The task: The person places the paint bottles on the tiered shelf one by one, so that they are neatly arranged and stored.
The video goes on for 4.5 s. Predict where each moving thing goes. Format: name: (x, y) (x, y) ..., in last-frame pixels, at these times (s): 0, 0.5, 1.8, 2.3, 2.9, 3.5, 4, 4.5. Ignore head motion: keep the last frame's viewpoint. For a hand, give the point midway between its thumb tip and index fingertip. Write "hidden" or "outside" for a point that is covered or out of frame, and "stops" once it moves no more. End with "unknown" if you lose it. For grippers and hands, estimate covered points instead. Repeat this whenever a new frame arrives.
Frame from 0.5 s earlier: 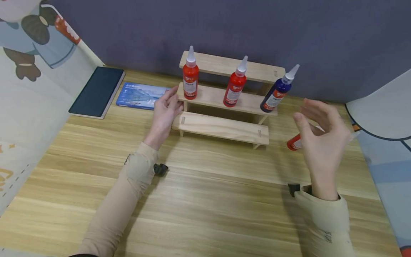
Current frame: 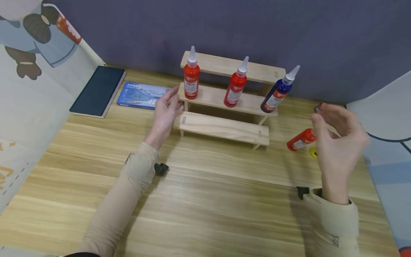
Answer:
right hand: (322, 108) (333, 110) (331, 121) (326, 128) (322, 128) (318, 131) (318, 132) (314, 134)

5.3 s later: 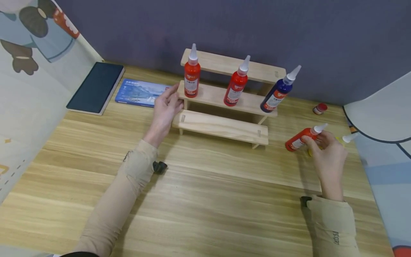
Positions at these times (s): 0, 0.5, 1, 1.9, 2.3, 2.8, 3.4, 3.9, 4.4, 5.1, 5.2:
orange-red paint bottle: (303, 138) (303, 136) (303, 135) (298, 132) (293, 131) (286, 130) (279, 128) (274, 127) (269, 126) stops
right hand: (313, 133) (313, 131) (313, 129) (308, 127) (303, 125) (296, 123) (289, 121) (284, 120) (278, 120) stops

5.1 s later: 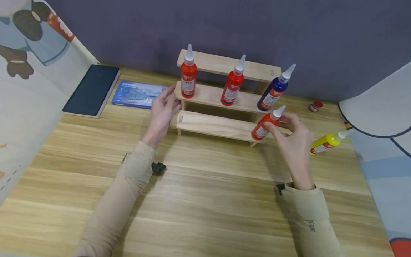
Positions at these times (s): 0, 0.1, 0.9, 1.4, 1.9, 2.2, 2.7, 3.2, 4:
right hand: (275, 119) (275, 119) (289, 117) (316, 115) (344, 116) (356, 119) (374, 124) (355, 129) (341, 137)

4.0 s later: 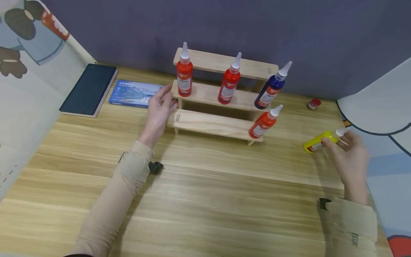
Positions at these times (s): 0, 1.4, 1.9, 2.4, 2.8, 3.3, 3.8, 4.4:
yellow paint bottle: (323, 141) (322, 141) (322, 141) (322, 141) (323, 141) (324, 141) (319, 140) (306, 139)
right hand: (339, 134) (336, 136) (336, 136) (337, 136) (338, 136) (338, 135) (334, 134) (318, 135)

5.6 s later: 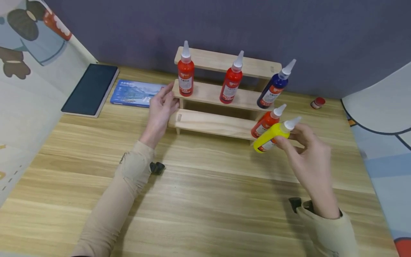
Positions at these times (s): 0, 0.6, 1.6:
yellow paint bottle: (273, 136) (250, 130) (228, 118)
right hand: (282, 133) (257, 125) (233, 110)

